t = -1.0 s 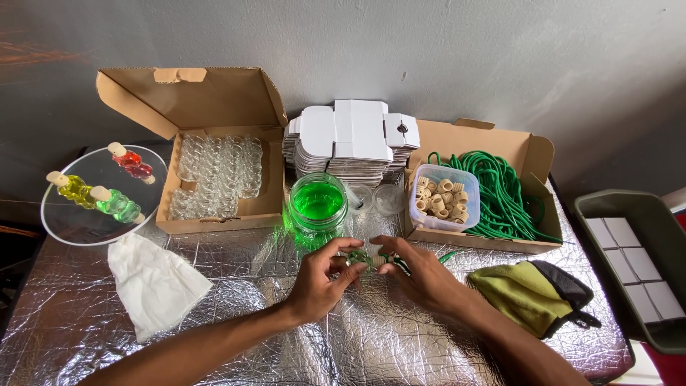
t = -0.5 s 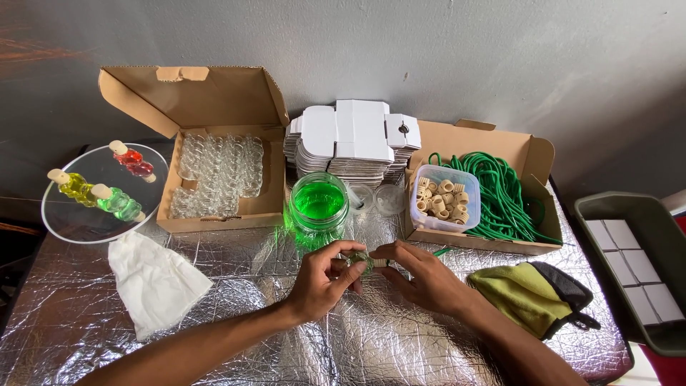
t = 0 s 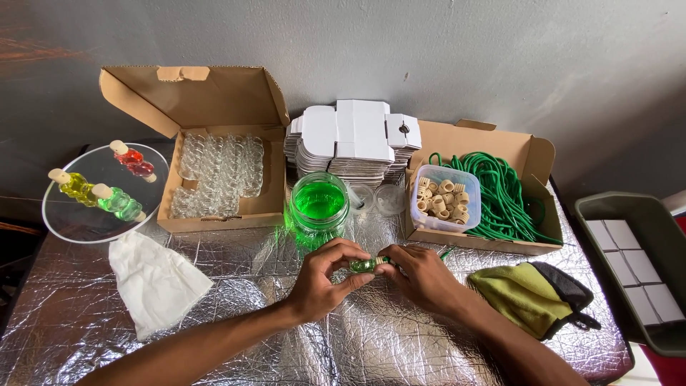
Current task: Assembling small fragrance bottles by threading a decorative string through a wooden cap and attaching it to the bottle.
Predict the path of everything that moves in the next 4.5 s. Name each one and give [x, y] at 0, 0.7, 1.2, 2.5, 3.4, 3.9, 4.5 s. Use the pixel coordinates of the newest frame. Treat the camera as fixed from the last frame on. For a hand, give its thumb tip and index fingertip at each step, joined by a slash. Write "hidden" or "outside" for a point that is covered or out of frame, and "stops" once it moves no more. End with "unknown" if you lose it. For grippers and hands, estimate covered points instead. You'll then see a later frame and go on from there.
green cord: [416, 262] [401, 258] [402, 265] [395, 254] [401, 261] [396, 254] [397, 265]
left hand: [370, 277]/[368, 261] [370, 277]/[368, 251] [371, 277]/[369, 252] [367, 270]/[363, 243] [366, 269]/[367, 243] [367, 268]/[368, 244] [371, 277]/[373, 254]
right hand: [379, 268]/[382, 262] [382, 266]/[383, 251] [381, 269]/[394, 271] [380, 279]/[381, 241] [380, 278]/[381, 246] [382, 264]/[385, 248] [379, 271]/[386, 267]

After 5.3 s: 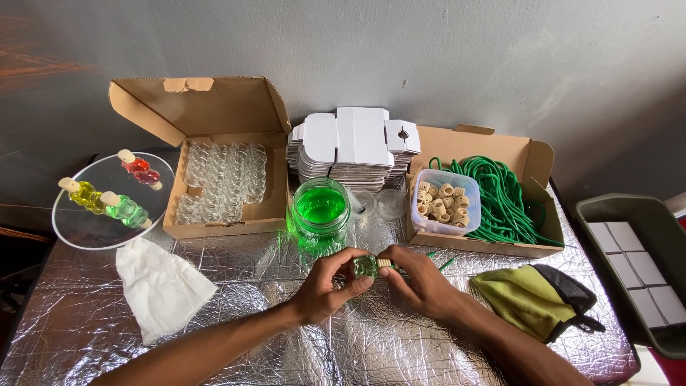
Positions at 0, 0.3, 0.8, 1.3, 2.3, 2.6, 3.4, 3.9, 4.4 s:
small glass bottle of green liquid: [364, 267] [363, 270] [364, 280] [365, 273] [365, 282] [365, 285] [362, 288] stops
ribbed wooden cap: [384, 264] [382, 269] [382, 281] [383, 272] hidden hidden hidden hidden hidden
green cord: [407, 268] [409, 270] [402, 283] [404, 275] [401, 279] [398, 278] [401, 263] [406, 267] [388, 279]
left hand: [370, 283]/[375, 270] [364, 278]/[374, 271] [369, 297]/[371, 277] [373, 288]/[370, 268] [378, 288]/[379, 284] [377, 287]/[378, 284] [375, 292]/[376, 288] [375, 291]/[376, 287] [375, 294]/[368, 295]
right hand: [384, 272]/[377, 270] [381, 277]/[377, 276] [380, 287]/[386, 291] [383, 276]/[387, 281] [385, 278]/[381, 284] [390, 275]/[386, 284] [430, 244]/[418, 263] [440, 238]/[440, 237] [374, 293]/[376, 279]

